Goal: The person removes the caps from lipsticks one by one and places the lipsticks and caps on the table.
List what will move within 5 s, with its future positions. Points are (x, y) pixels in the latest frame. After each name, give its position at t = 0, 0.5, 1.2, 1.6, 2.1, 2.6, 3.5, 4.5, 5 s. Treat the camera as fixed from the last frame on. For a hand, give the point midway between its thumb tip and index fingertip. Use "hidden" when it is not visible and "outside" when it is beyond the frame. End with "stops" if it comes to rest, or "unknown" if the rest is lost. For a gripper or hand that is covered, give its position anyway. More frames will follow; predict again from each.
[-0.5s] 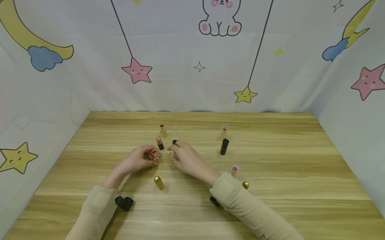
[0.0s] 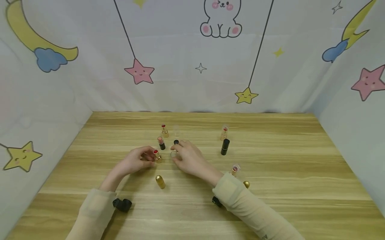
gold lipstick with orange-red tip: (162, 185) (162, 185) (162, 185) (161, 183) (160, 180) (160, 178) (155, 177) (154, 177) (151, 175)
rounded gold lipstick cap: (159, 179) (159, 179) (159, 179) (157, 177) (159, 177) (163, 172) (164, 171) (167, 167) (172, 162)
left hand: (154, 158) (148, 159) (153, 174) (162, 180) (161, 180) (158, 179) (155, 177) (152, 178) (150, 178)
right hand: (169, 154) (169, 150) (158, 162) (152, 172) (152, 177) (155, 173) (158, 171) (162, 166) (166, 162)

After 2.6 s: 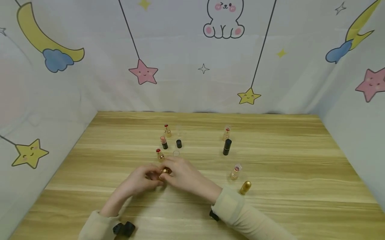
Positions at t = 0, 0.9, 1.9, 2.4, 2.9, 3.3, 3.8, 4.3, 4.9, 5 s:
gold lipstick with orange-red tip: (162, 177) (157, 176) (156, 176) (154, 174) (152, 173) (153, 172) (154, 174) stops
rounded gold lipstick cap: (165, 171) (166, 170) (169, 166) (174, 161) (174, 164) (173, 167) (173, 173) (173, 175) stops
left hand: (160, 178) (157, 176) (154, 177) (152, 177) (154, 176) (155, 175) (155, 177) stops
right hand: (157, 172) (160, 170) (164, 165) (168, 161) (168, 162) (167, 166) (168, 174) (169, 176) stops

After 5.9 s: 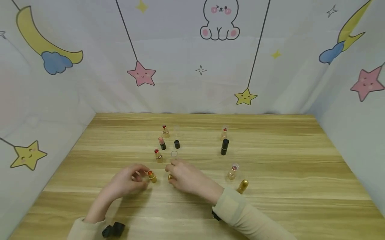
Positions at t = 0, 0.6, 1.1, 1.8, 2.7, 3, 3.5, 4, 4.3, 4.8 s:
left hand: (147, 177) (144, 164) (171, 155) (203, 140) (217, 133) (219, 132) (220, 135) stops
right hand: (165, 175) (168, 170) (182, 159) (218, 132) (221, 126) (220, 126) (216, 127) (216, 130) (217, 131) (218, 127)

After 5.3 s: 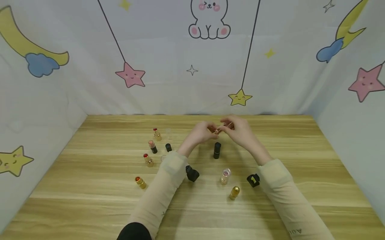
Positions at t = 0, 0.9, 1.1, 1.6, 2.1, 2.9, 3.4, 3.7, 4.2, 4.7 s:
slim clear lipstick cap: (221, 129) (223, 129) (225, 128) (227, 126) (232, 125) (229, 132) (230, 135) (228, 135) stops
left hand: (215, 134) (213, 135) (212, 135) (210, 134) (209, 133) (208, 135) (208, 138) stops
right hand: (217, 124) (222, 127) (224, 126) (227, 124) (231, 123) (226, 131) (224, 133) (223, 134) stops

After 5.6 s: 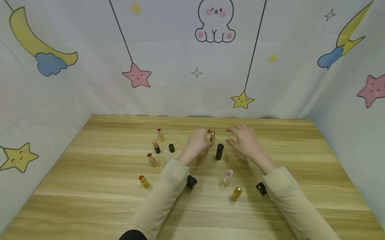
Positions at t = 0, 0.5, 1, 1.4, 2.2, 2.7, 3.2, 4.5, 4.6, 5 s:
black lipstick cap: (220, 148) (220, 148) (220, 148) (220, 147) (221, 146) (223, 146) (227, 148) (233, 149) (235, 148) (239, 149)
left hand: (209, 137) (211, 148) (216, 154) (216, 155) (215, 155) (214, 155) stops
right hand: (223, 135) (219, 139) (215, 145) (214, 146) (213, 148) (215, 147) (222, 147) (229, 147) (231, 147) (236, 146)

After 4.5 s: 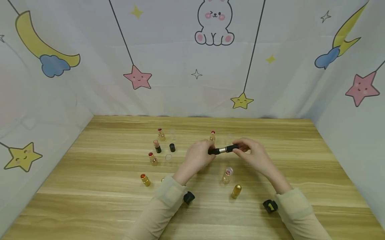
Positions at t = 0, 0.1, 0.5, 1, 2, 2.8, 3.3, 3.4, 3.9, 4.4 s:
left hand: (211, 154) (212, 153) (211, 153) (213, 154) (211, 154) (209, 153) (208, 153) (208, 153) (208, 153) (203, 155)
right hand: (229, 146) (230, 146) (235, 145) (232, 147) (225, 150) stops

